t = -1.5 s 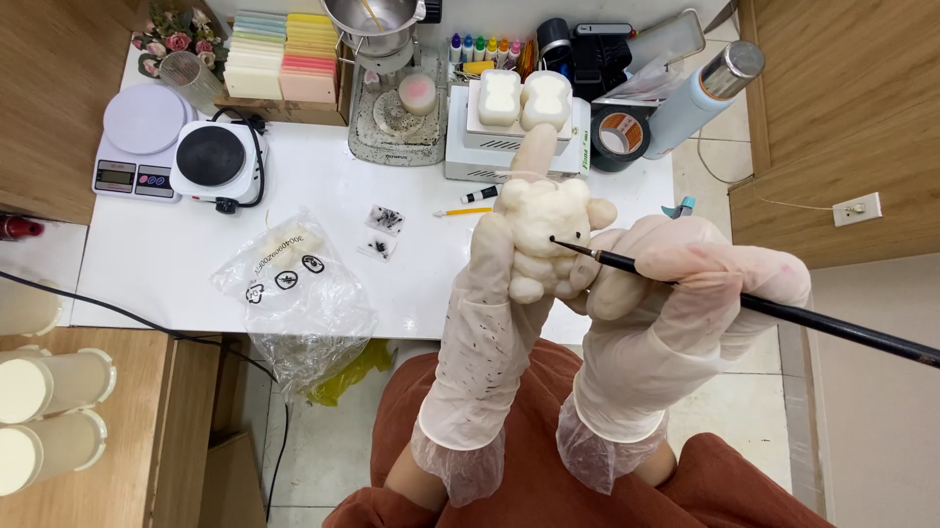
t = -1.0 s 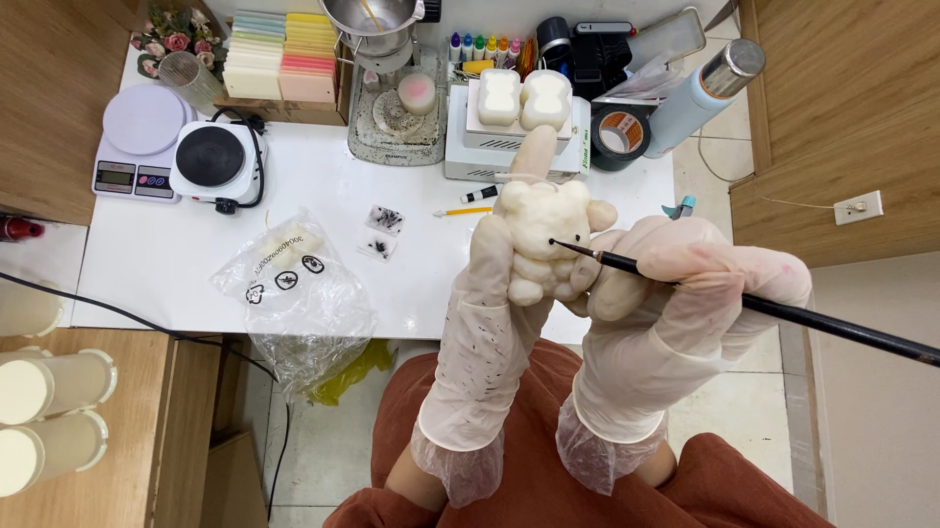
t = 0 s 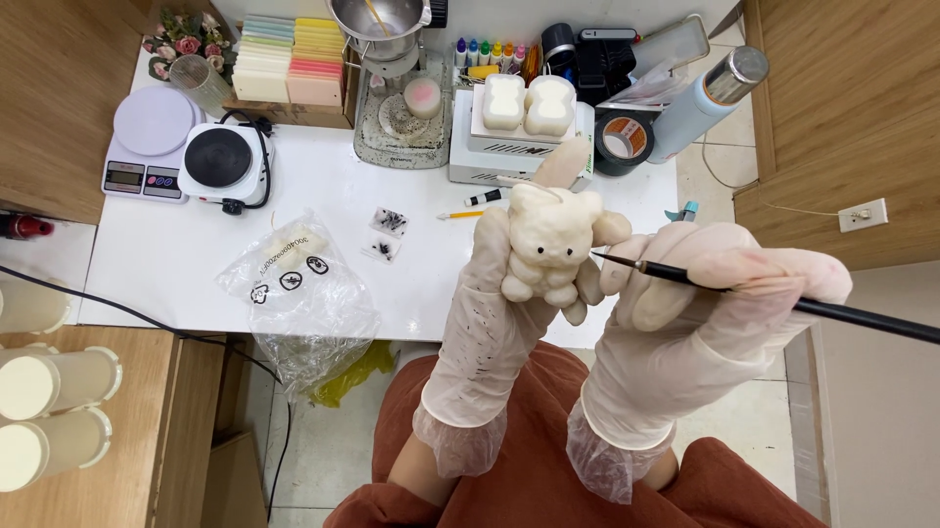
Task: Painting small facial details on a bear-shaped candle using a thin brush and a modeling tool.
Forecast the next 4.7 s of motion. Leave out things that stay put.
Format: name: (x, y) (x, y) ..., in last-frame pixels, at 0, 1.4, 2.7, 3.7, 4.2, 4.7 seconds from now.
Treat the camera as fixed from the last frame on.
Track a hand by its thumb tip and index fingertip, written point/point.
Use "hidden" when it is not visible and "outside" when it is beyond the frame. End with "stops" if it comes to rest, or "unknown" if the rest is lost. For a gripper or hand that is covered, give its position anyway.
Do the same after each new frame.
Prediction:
white bear-shaped candle: (549, 243) (558, 244) (517, 227) (471, 186) (560, 147) (585, 236)
thin black paintbrush: (778, 299) (759, 302) (783, 287) hidden hidden outside
left hand: (466, 210)/(571, 165) (480, 215)/(575, 171) (441, 208)/(535, 177) (403, 174)/(470, 105) (468, 118)/(569, 25) (499, 207)/(610, 165)
right hand: (792, 283)/(727, 274) (746, 293)/(695, 269) (790, 274)/(716, 265) unknown

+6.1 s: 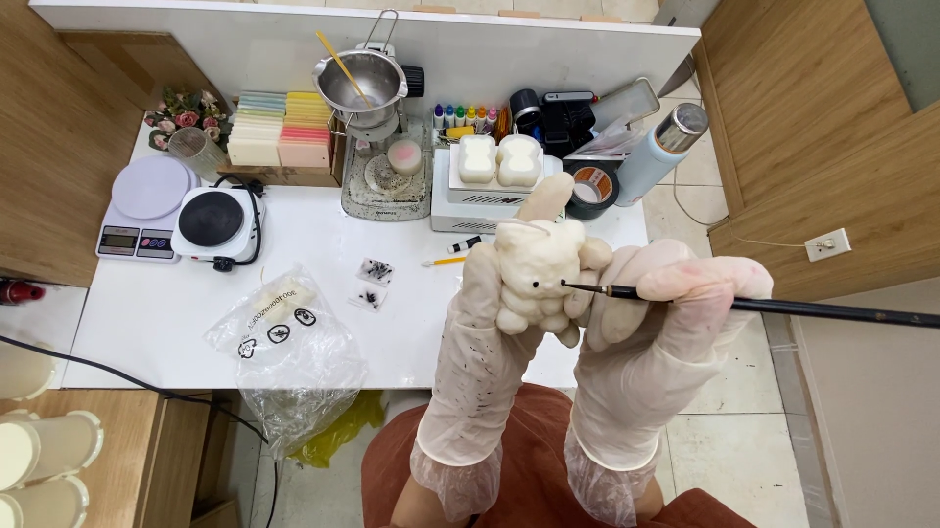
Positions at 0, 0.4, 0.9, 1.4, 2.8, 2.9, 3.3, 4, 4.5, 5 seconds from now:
thin black paintbrush: (756, 305) (750, 298) (756, 295) (756, 296) (745, 294) stops
left hand: (467, 252)/(549, 206) (463, 247)/(543, 197) (465, 247)/(575, 242) (467, 248)/(573, 238) (461, 241)/(548, 193) (461, 244)/(560, 224) (461, 242)/(555, 203) (464, 238)/(547, 191) (466, 238)/(550, 190) (466, 240)/(556, 199)
right hand: (721, 281)/(660, 293) (704, 273)/(652, 288) (705, 271)/(656, 283) (704, 269)/(656, 286) (703, 266)/(655, 287) (705, 268)/(652, 287) (701, 264)/(654, 284) (712, 262)/(655, 279) stops

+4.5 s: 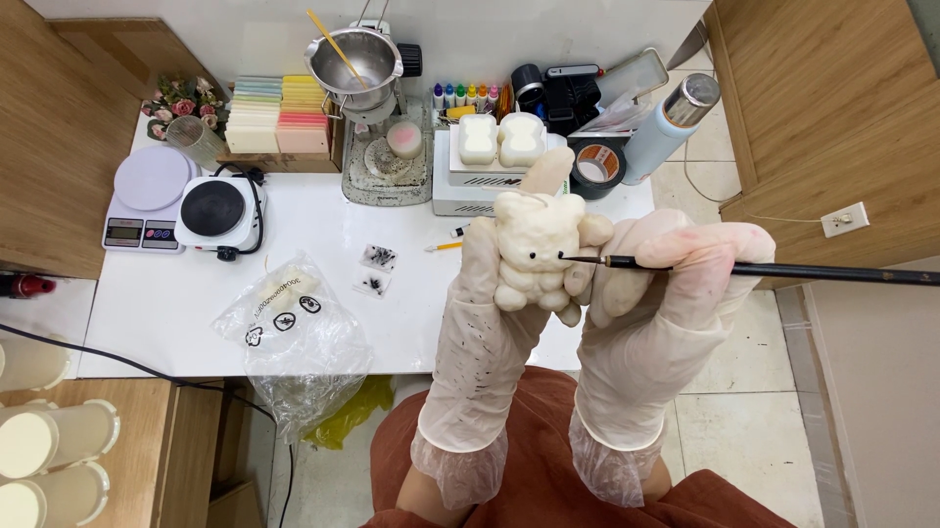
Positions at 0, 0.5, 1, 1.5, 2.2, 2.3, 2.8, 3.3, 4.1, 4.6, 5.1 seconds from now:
left hand: (461, 222)/(549, 169) (461, 224)/(556, 178) (463, 228)/(570, 202) (464, 226)/(558, 185) (454, 234)/(556, 206) (452, 232)/(552, 202) (454, 230)/(550, 207) (458, 239)/(543, 217) (455, 232)/(551, 208) stops
right hand: (718, 241)/(666, 257) (724, 244)/(669, 257) (720, 246)/(666, 260) (724, 247)/(667, 260) (724, 263)/(676, 268) (721, 257)/(671, 264) (718, 237)/(669, 256) (709, 237)/(666, 253) stops

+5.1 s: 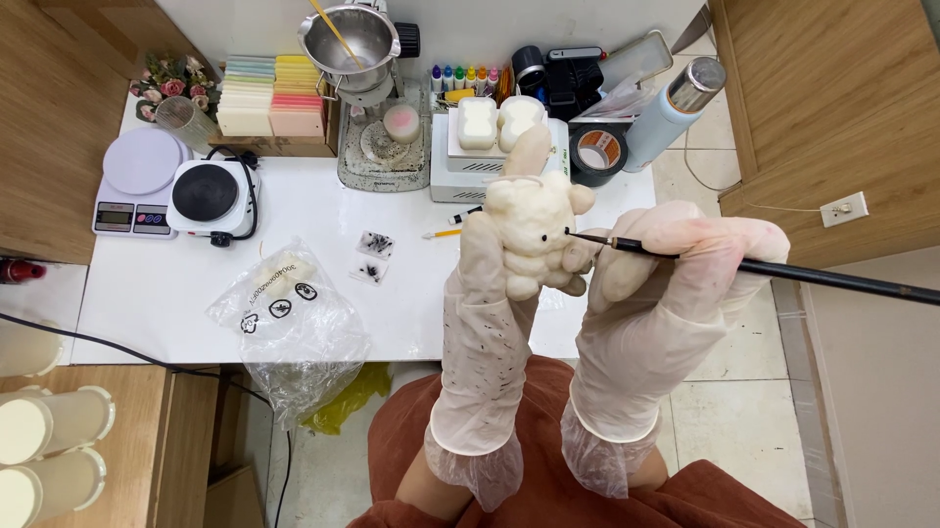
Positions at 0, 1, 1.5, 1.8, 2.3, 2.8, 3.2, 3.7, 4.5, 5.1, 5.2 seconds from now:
left hand: (461, 221)/(559, 192) (463, 225)/(557, 202) (468, 229)/(557, 212) (466, 224)/(558, 202) (466, 228)/(556, 208) (460, 209)/(568, 196) (461, 208)/(579, 207) (460, 204)/(582, 200) (463, 207)/(583, 200) (461, 208)/(583, 204) (464, 208)/(584, 212)
right hand: (731, 238)/(681, 249) (734, 242)/(679, 252) (728, 244)/(673, 257) (731, 242)/(677, 256) (727, 238)/(671, 259) (749, 247)/(681, 253) (723, 232)/(678, 251) stops

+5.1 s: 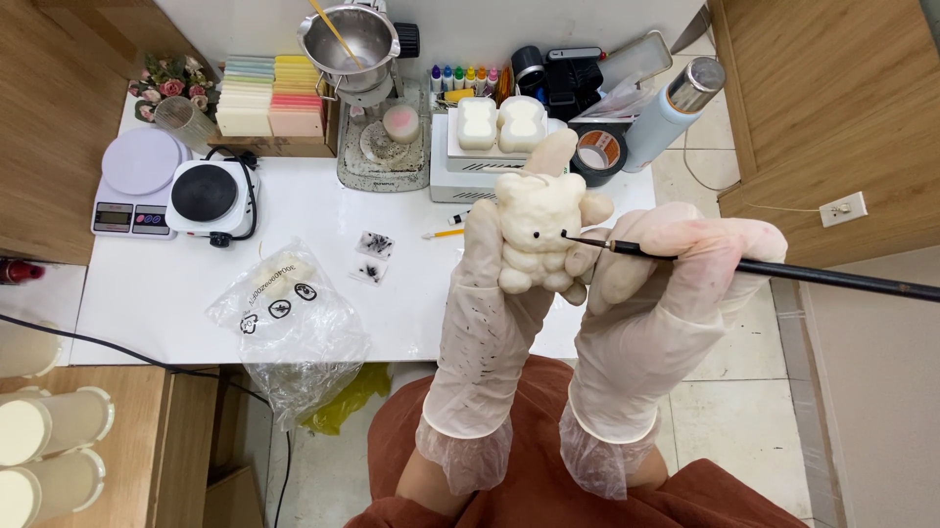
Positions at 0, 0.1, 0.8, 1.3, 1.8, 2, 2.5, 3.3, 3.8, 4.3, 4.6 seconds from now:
left hand: (460, 205)/(583, 201) (464, 205)/(585, 209) (463, 201)/(585, 201) (461, 202)/(585, 204) (459, 200)/(555, 150) (464, 205)/(584, 213) (469, 205)/(566, 167) (477, 207)/(580, 208) (476, 207)/(578, 185) (479, 211)/(573, 194) (475, 203)/(570, 167)
right hand: (727, 230)/(681, 248) (727, 231)/(681, 249) (733, 235)/(679, 252) (736, 239)/(679, 248) (736, 237)/(678, 249) (742, 236)/(681, 248) (744, 230)/(681, 247) (750, 224)/(696, 246) (741, 221)/(687, 248) (764, 236)/(698, 248) (740, 222)/(692, 247)

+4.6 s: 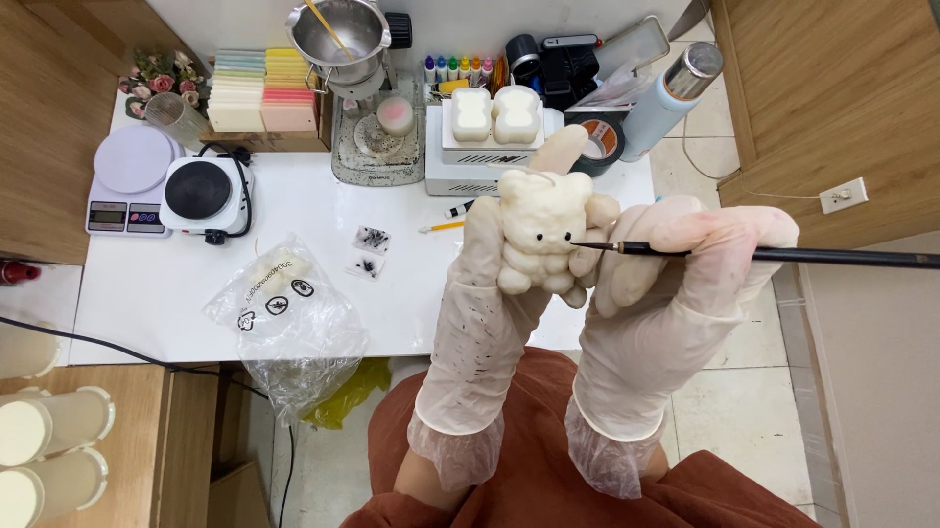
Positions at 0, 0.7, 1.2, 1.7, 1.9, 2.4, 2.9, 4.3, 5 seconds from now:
white bear-shaped candle: (540, 232) (529, 230) (522, 227) (500, 206) (391, 203) (205, 243) (238, 234) (233, 222) (253, 205)
thin black paintbrush: (764, 254) (753, 267) (764, 297) (782, 282) (620, 295) (389, 237) (369, 239) (312, 226) (317, 230)
left hand: (465, 201)/(561, 162) (452, 207)/(560, 186) (445, 202)/(559, 200) (425, 184)/(521, 160) (322, 189)/(392, 140) (141, 254)/(186, 192) (180, 234)/(228, 185) (174, 225)/(219, 173) (191, 204)/(243, 154)
right hand: (732, 217)/(684, 243) (712, 224)/(671, 240) (744, 266)/(688, 253) (771, 237)/(759, 200) (619, 197)/(602, 182) (463, 255)/(442, 225) (415, 253)/(411, 250) (374, 268)/(376, 265) (441, 212)/(439, 211)

